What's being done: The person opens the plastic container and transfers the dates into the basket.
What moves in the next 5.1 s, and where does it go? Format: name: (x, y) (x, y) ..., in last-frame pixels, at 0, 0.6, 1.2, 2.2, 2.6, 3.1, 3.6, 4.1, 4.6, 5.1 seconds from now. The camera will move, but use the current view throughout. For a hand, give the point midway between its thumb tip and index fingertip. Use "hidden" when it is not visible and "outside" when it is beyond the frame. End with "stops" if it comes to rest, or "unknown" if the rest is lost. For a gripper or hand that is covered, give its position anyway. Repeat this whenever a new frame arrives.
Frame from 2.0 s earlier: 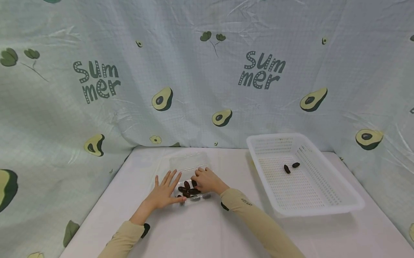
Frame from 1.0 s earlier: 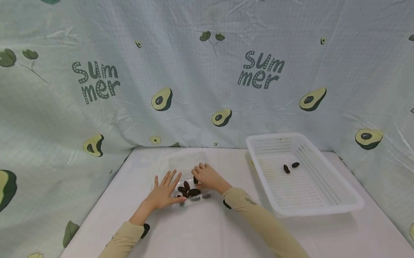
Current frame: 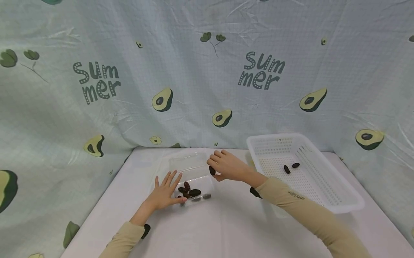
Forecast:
small dark brown date: (212, 170) (251, 161) (281, 154) (296, 159) (293, 174) stops
right hand: (210, 169) (248, 162) (278, 155) (294, 159) (292, 160) (284, 161) (276, 158) (255, 160) (218, 173) (196, 182)

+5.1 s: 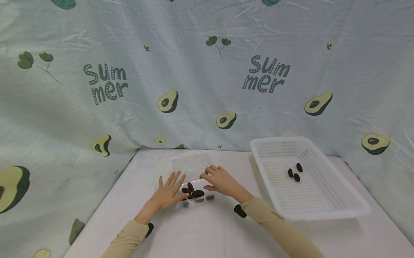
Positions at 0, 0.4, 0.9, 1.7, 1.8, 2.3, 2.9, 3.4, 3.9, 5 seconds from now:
large dark brown date: (198, 193) (198, 193) (198, 193) (198, 192) (198, 191) (199, 190) (202, 185) (209, 178) (233, 172) (301, 158)
right hand: (200, 183) (197, 186) (198, 191) (198, 191) (198, 191) (197, 189) (201, 184) (209, 176) (234, 170) (300, 158)

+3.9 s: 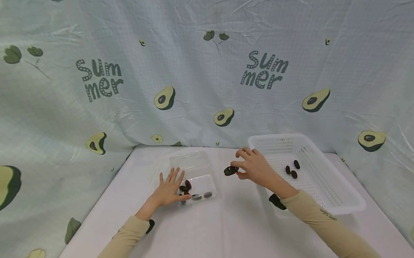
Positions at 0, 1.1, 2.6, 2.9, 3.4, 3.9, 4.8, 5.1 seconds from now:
large dark brown date: (231, 171) (299, 156) (290, 166) stops
right hand: (231, 168) (298, 155) (299, 152) (298, 153) (294, 153) (279, 154) (230, 169) (212, 174)

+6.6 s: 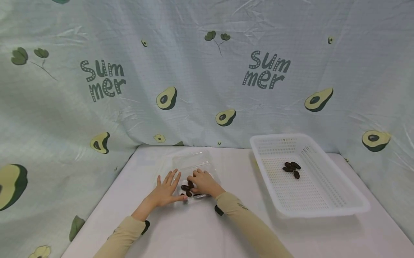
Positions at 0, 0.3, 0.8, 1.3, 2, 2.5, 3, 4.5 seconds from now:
reddish brown date: (191, 184) (191, 184) (192, 182) (197, 178) (213, 168) (252, 161) (290, 157) (308, 160)
right hand: (186, 186) (187, 185) (188, 183) (194, 179) (210, 168) (248, 161) (285, 157) (304, 160)

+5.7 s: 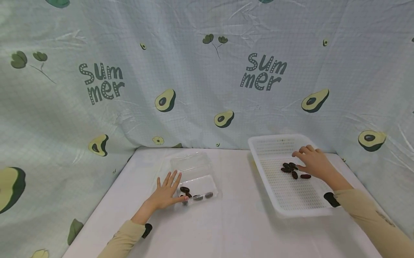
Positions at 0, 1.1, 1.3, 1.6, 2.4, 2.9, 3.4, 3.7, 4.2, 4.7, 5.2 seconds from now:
dark brown date: (185, 189) (185, 189) (185, 189) (185, 189) (185, 189) (185, 189) (189, 190) (191, 189) (193, 187) (201, 181) (216, 173)
right hand: (292, 162) (237, 165) (223, 167) (209, 174) (189, 186) (184, 190) (186, 190) (187, 188) (190, 188) (198, 182) (213, 174)

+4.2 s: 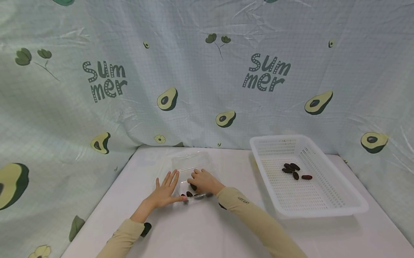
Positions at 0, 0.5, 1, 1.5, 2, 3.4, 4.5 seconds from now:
dark brown date: (193, 186) (202, 180) (216, 173) (245, 163) (284, 154) (279, 155) (279, 155)
right hand: (190, 187) (199, 181) (213, 173) (242, 165) (279, 155) (281, 154) (271, 154)

